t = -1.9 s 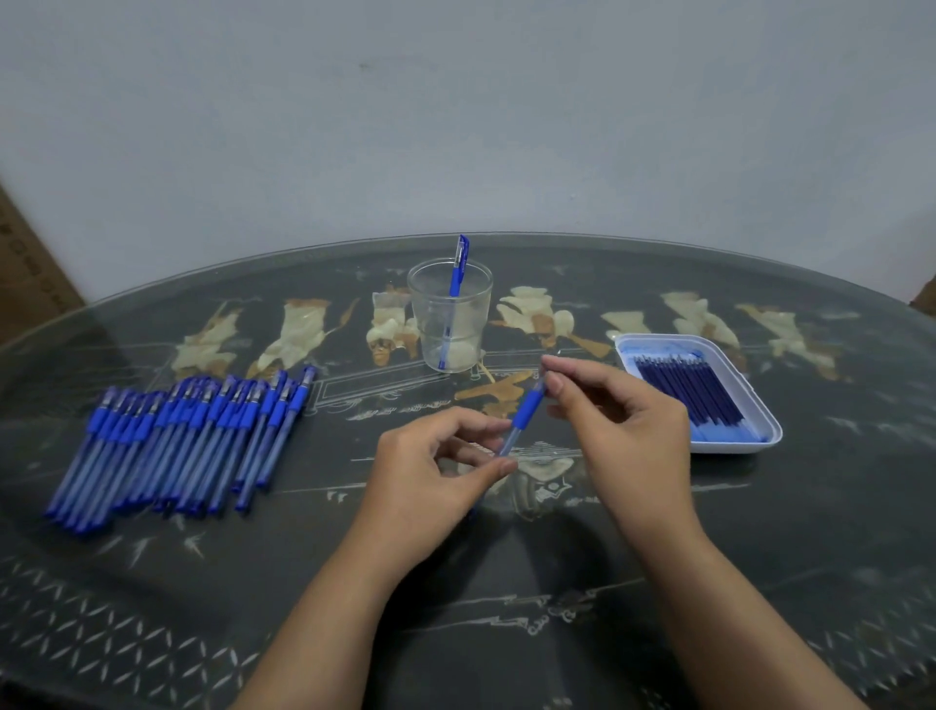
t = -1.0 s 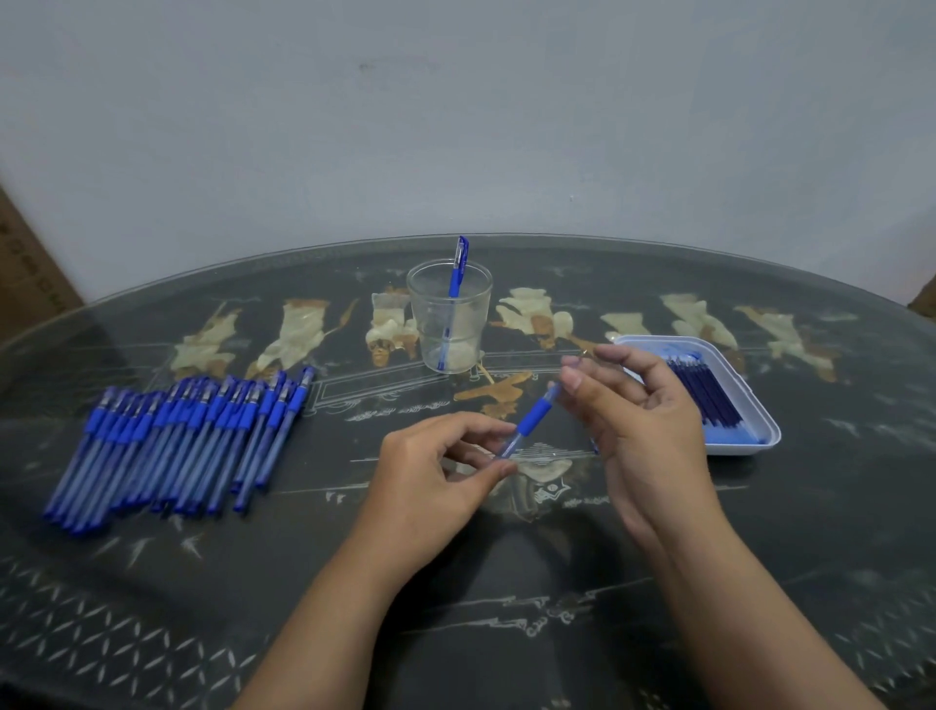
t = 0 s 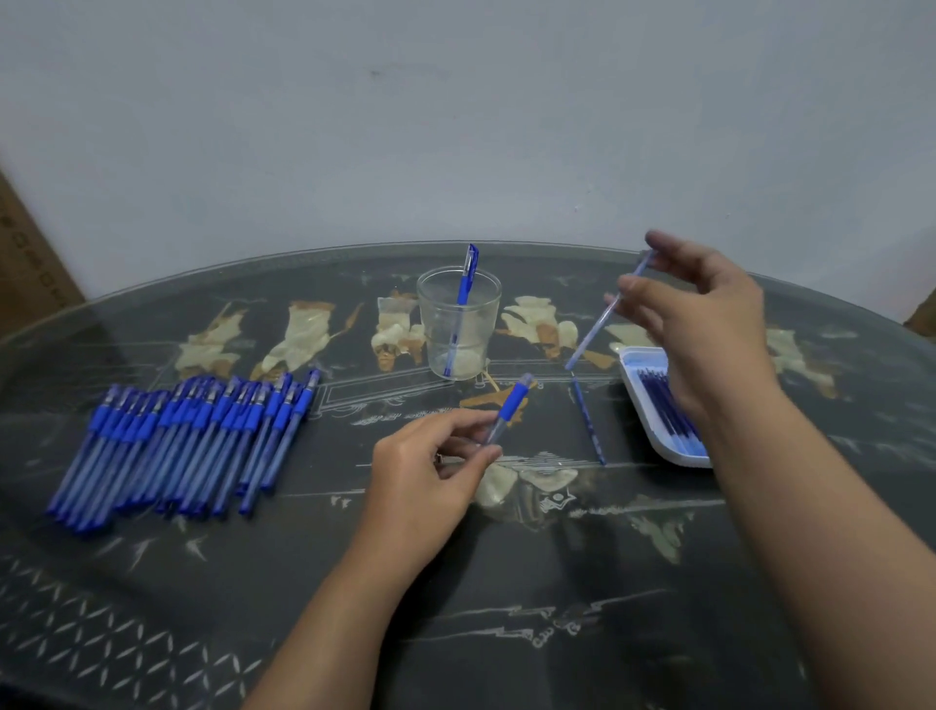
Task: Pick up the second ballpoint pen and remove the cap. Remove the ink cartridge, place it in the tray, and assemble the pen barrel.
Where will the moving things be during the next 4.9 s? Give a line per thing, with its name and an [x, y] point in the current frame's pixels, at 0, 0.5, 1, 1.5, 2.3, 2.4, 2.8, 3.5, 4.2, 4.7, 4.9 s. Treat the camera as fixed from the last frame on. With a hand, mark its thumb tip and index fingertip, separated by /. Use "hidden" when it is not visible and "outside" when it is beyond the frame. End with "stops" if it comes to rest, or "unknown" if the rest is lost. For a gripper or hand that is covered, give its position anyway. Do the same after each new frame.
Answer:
blue-grip ballpoint pen: [496, 430] [490, 429] [491, 430] [492, 430] [493, 432] [493, 432] [494, 432] [491, 408] [533, 428] stops
pale used ink cartridge: [608, 310] [579, 416] [590, 418] [606, 438] [610, 440] [611, 440] [615, 440] [617, 428] stops
pale used ink cartridge: [588, 422] [588, 422] [598, 432] [612, 441] [617, 444] [617, 444] [620, 445] [622, 428] stops
dark blue ink cartridge: hidden hidden hidden hidden hidden hidden hidden hidden [653, 395] [606, 364] [619, 354]
left hand: [497, 459]/[500, 419] [496, 458]/[496, 422] [497, 459]/[495, 421] [498, 460]/[496, 422] [498, 460]/[496, 424] [498, 460]/[496, 424] [498, 462]/[496, 424] [501, 430]/[493, 396] [542, 454]/[536, 414] stops
right hand: [625, 292]/[645, 245] [561, 391]/[562, 365] [566, 396]/[570, 370] [596, 394]/[575, 372] [606, 394]/[596, 365] [609, 393]/[597, 366] [615, 396]/[601, 366] [677, 396]/[652, 384] [683, 429]/[672, 433] [619, 393]/[609, 363] [610, 382]/[603, 349]

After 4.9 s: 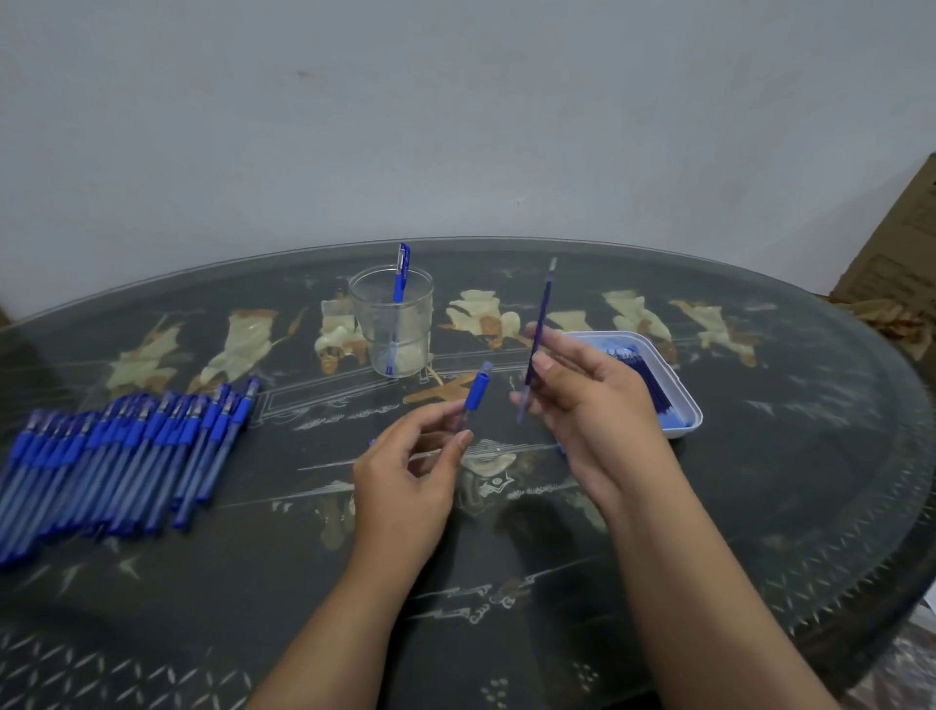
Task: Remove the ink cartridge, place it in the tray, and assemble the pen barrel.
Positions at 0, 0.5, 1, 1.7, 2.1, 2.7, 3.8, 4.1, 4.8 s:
blue-grip ballpoint pen: [462, 420] [476, 429] [472, 428] [337, 386] [280, 409] [325, 426] [364, 418] stops
dark blue ink cartridge: [537, 340] [580, 325] [522, 343] hidden hidden hidden hidden hidden hidden
silver pen tip cone: hidden hidden hidden [377, 460] [370, 463] [374, 380] [401, 377] stops
left hand: [468, 443]/[466, 408] [476, 450]/[484, 415] [472, 447]/[477, 411] [343, 401]/[332, 371] [282, 425]/[278, 399] [318, 444]/[337, 416] [357, 431]/[377, 405] stops
right hand: [530, 367]/[522, 337] [557, 342]/[566, 312] [510, 368]/[515, 348] [458, 425]/[453, 420] [381, 462]/[373, 446] [396, 380]/[398, 367] [417, 370]/[410, 359] [410, 375]/[410, 359] [405, 387]/[410, 386]

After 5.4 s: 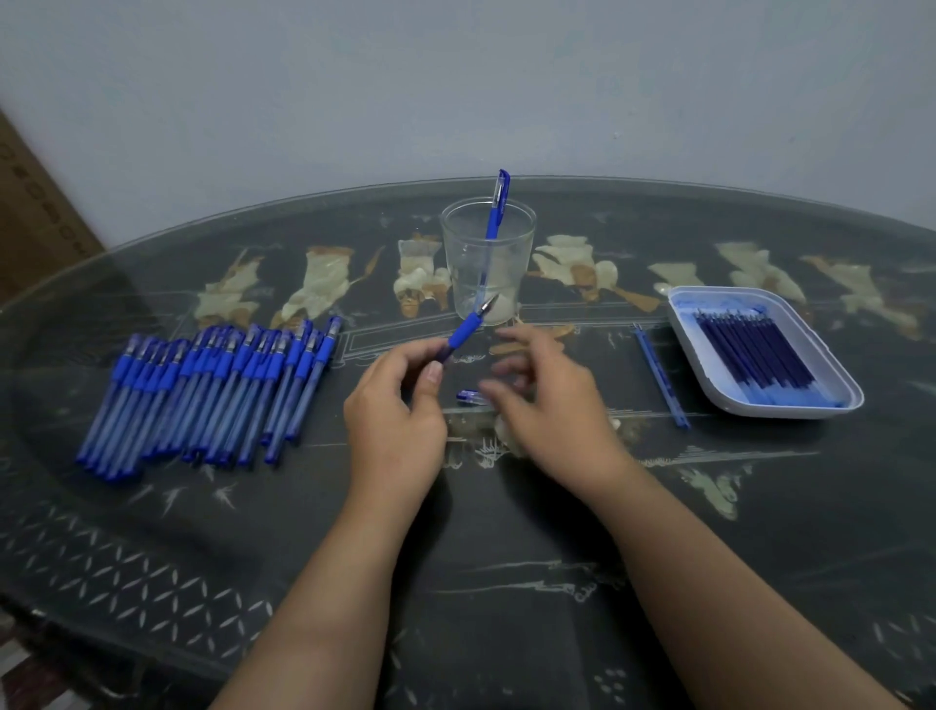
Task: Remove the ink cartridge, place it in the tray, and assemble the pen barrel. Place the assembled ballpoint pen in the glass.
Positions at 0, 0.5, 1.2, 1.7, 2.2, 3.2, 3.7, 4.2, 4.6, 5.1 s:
blue-grip ballpoint pen: [443, 354] [470, 370] [474, 369] [473, 358] [572, 165] [501, 239] stops
blue-grip ballpoint pen: [314, 378] [314, 378] [314, 378] [314, 378] [314, 378] [314, 378] [314, 378] [298, 379] [295, 376] [453, 378]
blue pen cap: [474, 397] [570, 303] [534, 322] [523, 307] [627, 96] [525, 190] [517, 194] stops
blue pen cap: [332, 331] [332, 331] [332, 331] [332, 331] [332, 331] [332, 331] [332, 331] [329, 335] [325, 336] [413, 351]
silver pen tip cone: [488, 305] [533, 327] hidden hidden hidden hidden hidden hidden hidden hidden
left hand: [433, 370]/[452, 345] [462, 385]/[488, 359] [455, 389]/[482, 364] [454, 382]/[477, 351] [426, 384]/[414, 348] [426, 385]/[415, 348] [380, 367]/[368, 333] [255, 394]/[258, 361] [255, 397]/[258, 362] [312, 369]/[298, 321]
right hand: [481, 382]/[488, 341] [560, 307]/[568, 282] [513, 331]/[552, 328] [496, 342]/[529, 307] [600, 140]/[649, 82] [522, 201]/[539, 176] [499, 312]/[500, 281] [308, 365]/[330, 355] [329, 370]/[337, 367] [469, 378]/[446, 365]

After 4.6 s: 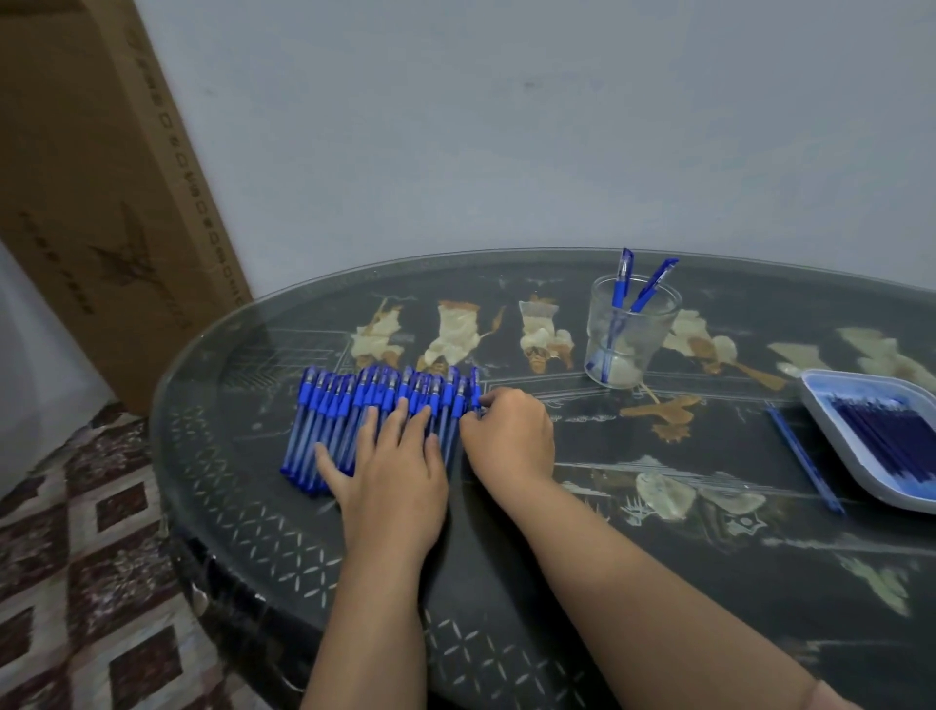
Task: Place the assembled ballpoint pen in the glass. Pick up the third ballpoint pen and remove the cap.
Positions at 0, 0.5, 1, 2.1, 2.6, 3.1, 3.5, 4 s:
blue-grip ballpoint pen: [471, 417] [640, 437] [787, 450] [798, 445] [800, 442] [793, 444] [798, 443] [830, 435]
blue pen cap: [475, 384] [565, 406] [663, 442] [665, 440] [671, 439] [655, 438] [669, 439] [647, 444]
left hand: [428, 431]/[423, 401] [488, 413]/[475, 370] [647, 445]/[659, 435] [653, 429]/[661, 444] [679, 440]/[683, 422] [650, 431]/[667, 428] [671, 434]/[679, 422] [638, 443]/[644, 442]
right hand: [482, 414]/[483, 412] [617, 436]/[594, 422] [724, 451]/[703, 440] [711, 447]/[692, 436] [710, 445]/[693, 435] [710, 443]/[691, 429] [699, 449]/[693, 435] [720, 438]/[714, 433]

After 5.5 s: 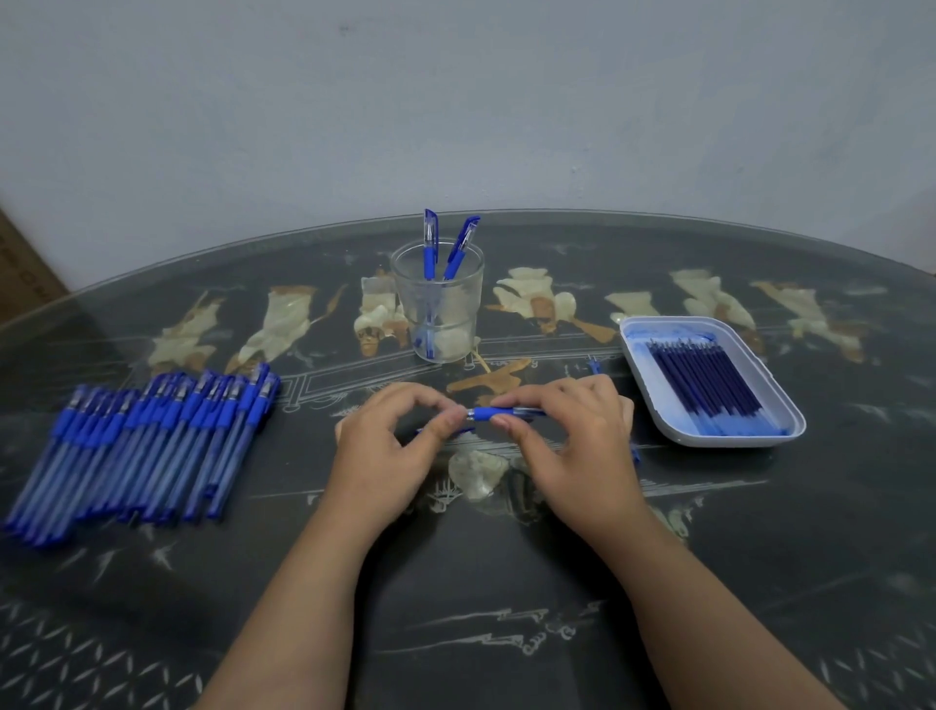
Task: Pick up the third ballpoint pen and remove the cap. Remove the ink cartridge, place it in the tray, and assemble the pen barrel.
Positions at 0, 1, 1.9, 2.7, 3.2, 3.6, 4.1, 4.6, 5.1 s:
blue-grip ballpoint pen: [526, 413] [529, 407] [542, 388] [514, 424] [510, 428] [489, 414] stops
pale used ink cartridge: hidden hidden hidden hidden [576, 356] [680, 287] [608, 413] [609, 418] [611, 421]
silver pen tip cone: [461, 414] [402, 432] [408, 433] hidden hidden hidden hidden hidden hidden
left hand: [466, 408]/[465, 404] [407, 420]/[397, 414] [456, 401]/[453, 382] [507, 451]/[520, 411] [503, 453]/[518, 412] [483, 436]/[500, 397] stops
right hand: [495, 415]/[493, 403] [504, 411]/[501, 398] [531, 372]/[527, 382] [569, 352]/[565, 345] [584, 354]/[595, 328] [704, 262]/[741, 212] [591, 376]/[588, 361] [593, 386]/[585, 378] [600, 386]/[582, 378]

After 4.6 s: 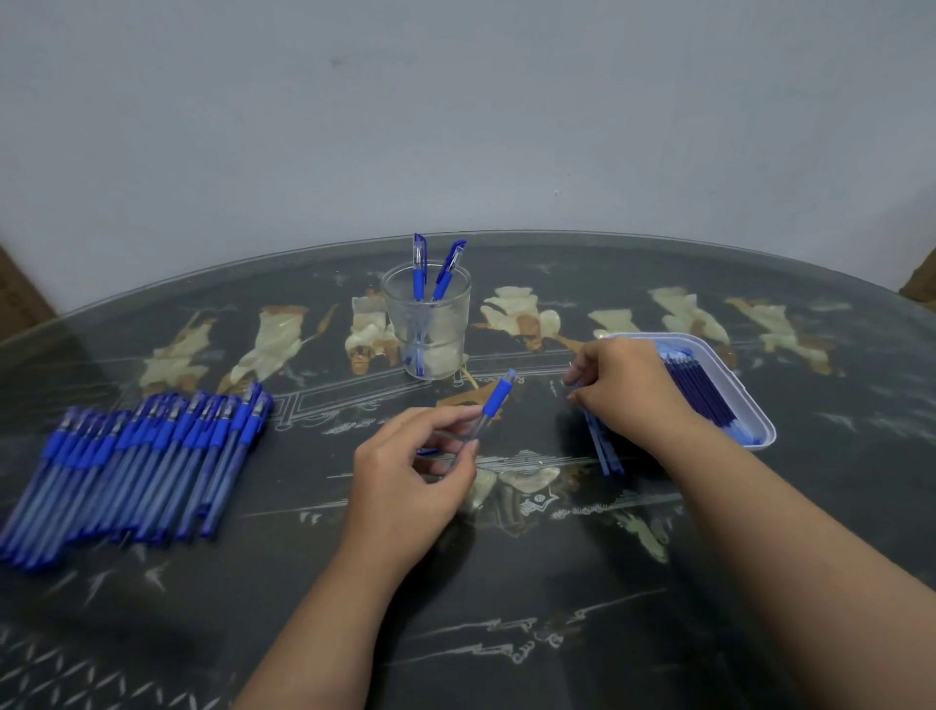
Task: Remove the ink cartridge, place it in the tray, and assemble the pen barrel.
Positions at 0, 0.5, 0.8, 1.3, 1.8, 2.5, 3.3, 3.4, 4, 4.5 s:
blue-grip ballpoint pen: [477, 429] [477, 428] [476, 428] [476, 429] [479, 422] [482, 424] [494, 438] [498, 438] [497, 437] [357, 388]
dark blue ink cartridge: hidden hidden hidden hidden hidden [639, 391] [627, 320] [617, 326] [563, 344] hidden
left hand: [471, 452]/[483, 415] [471, 453]/[483, 416] [471, 452]/[483, 415] [471, 452]/[481, 413] [478, 445]/[481, 401] [480, 453]/[480, 410] [486, 459]/[500, 417] [487, 458]/[504, 418] [486, 456]/[503, 418] [361, 409]/[344, 368]
right hand: [577, 400]/[569, 392] [583, 400]/[567, 393] [587, 398]/[567, 391] [592, 391]/[566, 388] [657, 405]/[644, 388] [673, 410]/[654, 392] [594, 340]/[605, 315] [587, 346]/[597, 323] [549, 374]/[549, 352] [465, 439]/[448, 426]

